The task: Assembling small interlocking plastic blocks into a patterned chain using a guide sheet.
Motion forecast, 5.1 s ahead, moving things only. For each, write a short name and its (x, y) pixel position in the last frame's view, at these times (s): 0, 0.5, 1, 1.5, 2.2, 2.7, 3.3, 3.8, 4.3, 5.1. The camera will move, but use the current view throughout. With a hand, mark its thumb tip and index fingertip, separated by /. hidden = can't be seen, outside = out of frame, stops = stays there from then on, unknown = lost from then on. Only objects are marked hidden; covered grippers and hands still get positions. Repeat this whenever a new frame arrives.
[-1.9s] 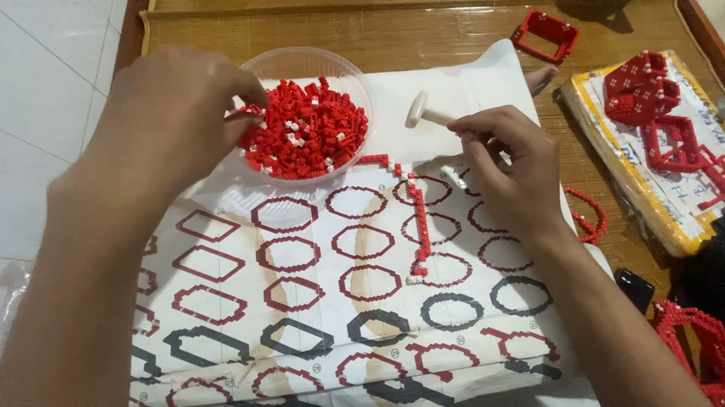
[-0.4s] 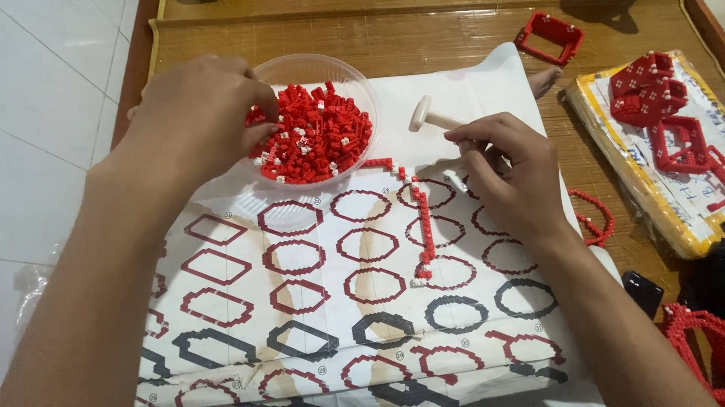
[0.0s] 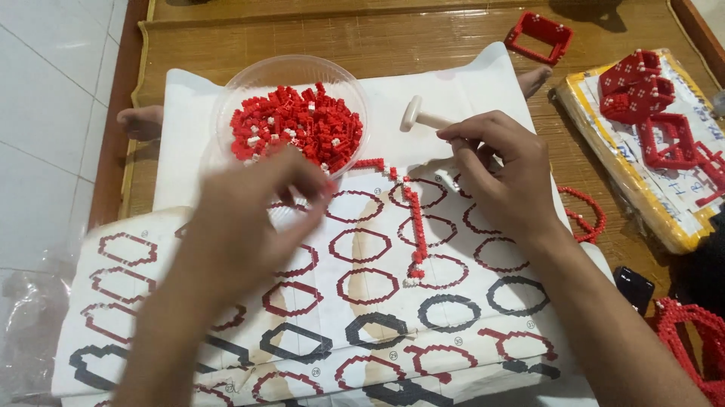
small red block: (330, 188) (402, 288) stops
left hand: (329, 205)/(328, 202) (390, 302)/(405, 288) (392, 298)/(393, 291) stops
right hand: (459, 142)/(442, 136) (460, 144)/(441, 141) (458, 145)/(439, 140) (431, 169)/(421, 165) (445, 156)/(440, 157) (449, 148)/(438, 144) (416, 285)/(401, 274) (410, 279)/(397, 282) stops

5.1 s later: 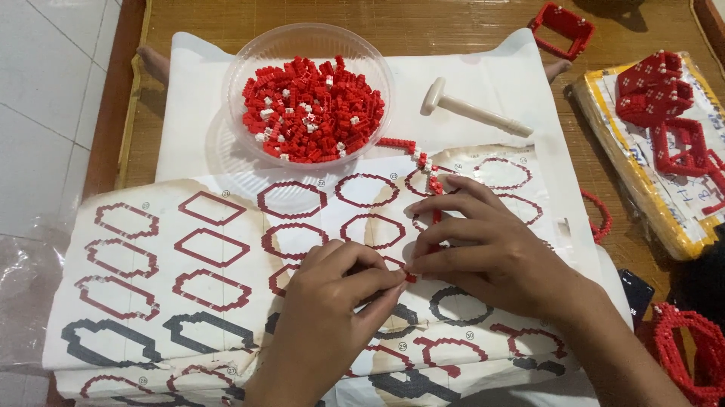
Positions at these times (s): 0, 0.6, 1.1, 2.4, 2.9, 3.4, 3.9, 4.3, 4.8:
red and white block chain: (437, 210) (438, 200) (440, 195) (441, 199) (434, 198) (428, 189) (430, 189) (437, 185) (434, 185)
small red block: (411, 277) (411, 278) (426, 278) (426, 277) hidden hidden hidden hidden hidden
small white block: hidden hidden hidden (271, 102) (400, 280) (398, 275) stops
left hand: (403, 285)/(402, 277) (402, 283)/(401, 281) (425, 292)/(417, 271) (259, 105)/(264, 102) (393, 285)/(398, 276) (393, 282)/(392, 273) (397, 280)/(396, 282) stops
right hand: (426, 268)/(412, 273) (425, 281)/(417, 278) (416, 225)/(410, 215) (437, 209)/(433, 204) (420, 266)/(415, 261) (415, 268)/(402, 268) (411, 271)/(406, 270) (410, 273)/(402, 269) (409, 266)/(404, 268)

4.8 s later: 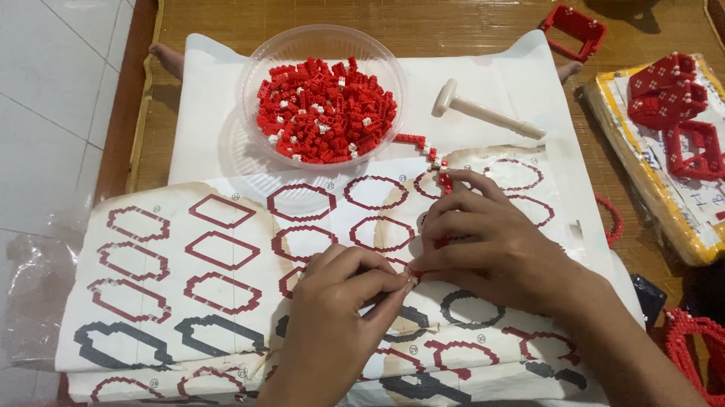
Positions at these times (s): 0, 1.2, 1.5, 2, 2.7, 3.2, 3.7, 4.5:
red and white block chain: (446, 188) (449, 189) (447, 190) (444, 197) (458, 197) stops
small white block: (412, 278) (411, 281) (410, 281) (422, 277) (438, 272) stops
left hand: (409, 282)/(404, 286) (408, 283)/(404, 285) (407, 283)/(406, 283) (407, 283)/(406, 283) (434, 278)/(428, 277) (431, 278)/(421, 276) (431, 279)/(424, 275) (339, 123)/(350, 109)
right hand: (421, 270)/(415, 272) (422, 274)/(419, 274) (423, 272)/(413, 273) (415, 279)/(427, 279) (511, 82)/(491, 77) (506, 85)/(491, 87) (533, 78)/(532, 73) (520, 90)/(507, 80)

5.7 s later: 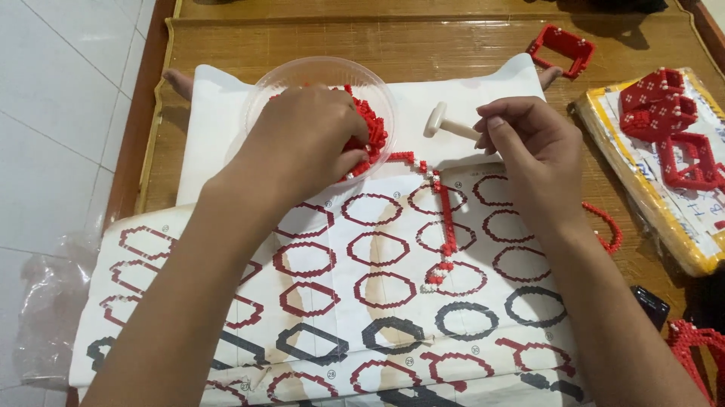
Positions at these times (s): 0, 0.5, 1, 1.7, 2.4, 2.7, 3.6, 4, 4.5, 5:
left hand: (349, 151)/(344, 159) (346, 136)/(346, 136) (346, 149)/(358, 148) (327, 150)/(352, 159) (374, 205)/(374, 194) (393, 293)/(391, 286) (404, 301)/(414, 300) (406, 304)/(424, 293) (409, 300)/(416, 287) (411, 300)/(407, 287)
right hand: (493, 119)/(481, 112) (492, 121)/(480, 112) (493, 120)/(479, 111) (493, 119)/(480, 113) (498, 116)/(486, 109) (498, 116)/(487, 108) (495, 117)/(483, 110) (495, 119)/(482, 110) (493, 120)/(482, 110) (518, 108)/(516, 87)

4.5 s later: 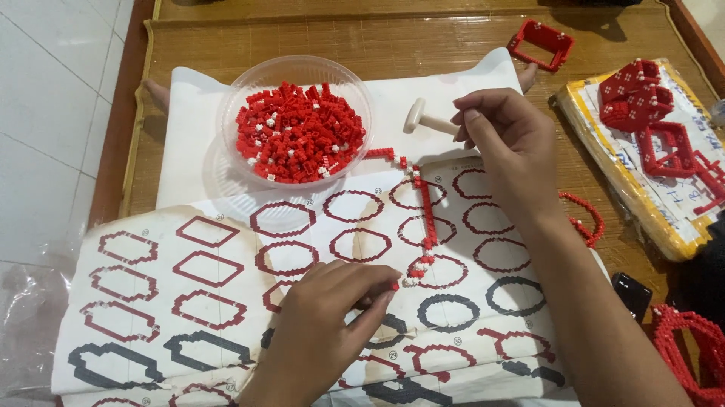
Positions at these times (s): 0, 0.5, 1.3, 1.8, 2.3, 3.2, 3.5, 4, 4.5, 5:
left hand: (390, 294)/(397, 281) (393, 294)/(388, 282) (392, 295)/(389, 289) (386, 289)/(387, 282) (386, 289)/(387, 282) (385, 290)/(385, 285) stops
right hand: (468, 114)/(458, 105) (491, 101)/(487, 82) (406, 279)/(399, 276) (411, 271)/(397, 278) (410, 269)/(397, 277) (405, 268)/(393, 277) (407, 267)/(392, 276) (405, 269)/(395, 275) (404, 270)/(395, 278) (405, 285)/(397, 279)

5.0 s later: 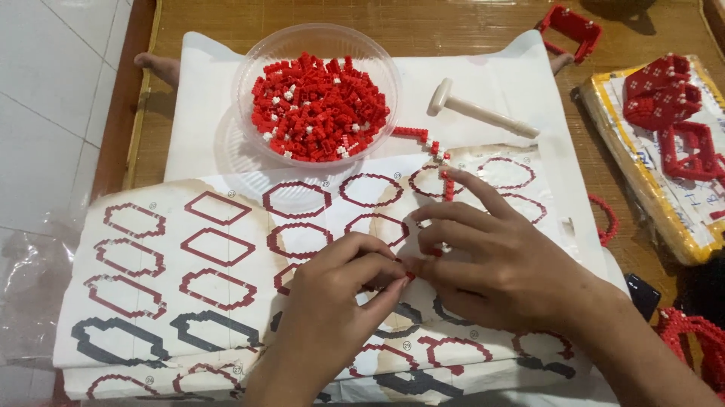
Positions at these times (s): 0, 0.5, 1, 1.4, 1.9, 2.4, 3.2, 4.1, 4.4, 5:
small red block: (410, 275) (429, 268) (436, 271) hidden hidden hidden hidden hidden hidden hidden
red block piece: hidden hidden hidden hidden hidden (325, 99) (410, 267) (414, 271) stops
left hand: (403, 279)/(404, 277) (421, 281)/(424, 255) (437, 275)/(434, 267) (442, 285)/(430, 260) (351, 128)/(337, 125) (334, 105)/(342, 101) (411, 272)/(410, 260) (407, 280)/(411, 266) stops
right hand: (426, 276)/(418, 269) (522, 130)/(505, 121) (551, 64)/(516, 65) (535, 71)/(505, 75) (526, 79)/(498, 88) (517, 84)/(487, 94) (493, 247)/(494, 228) (423, 281)/(417, 266) stops

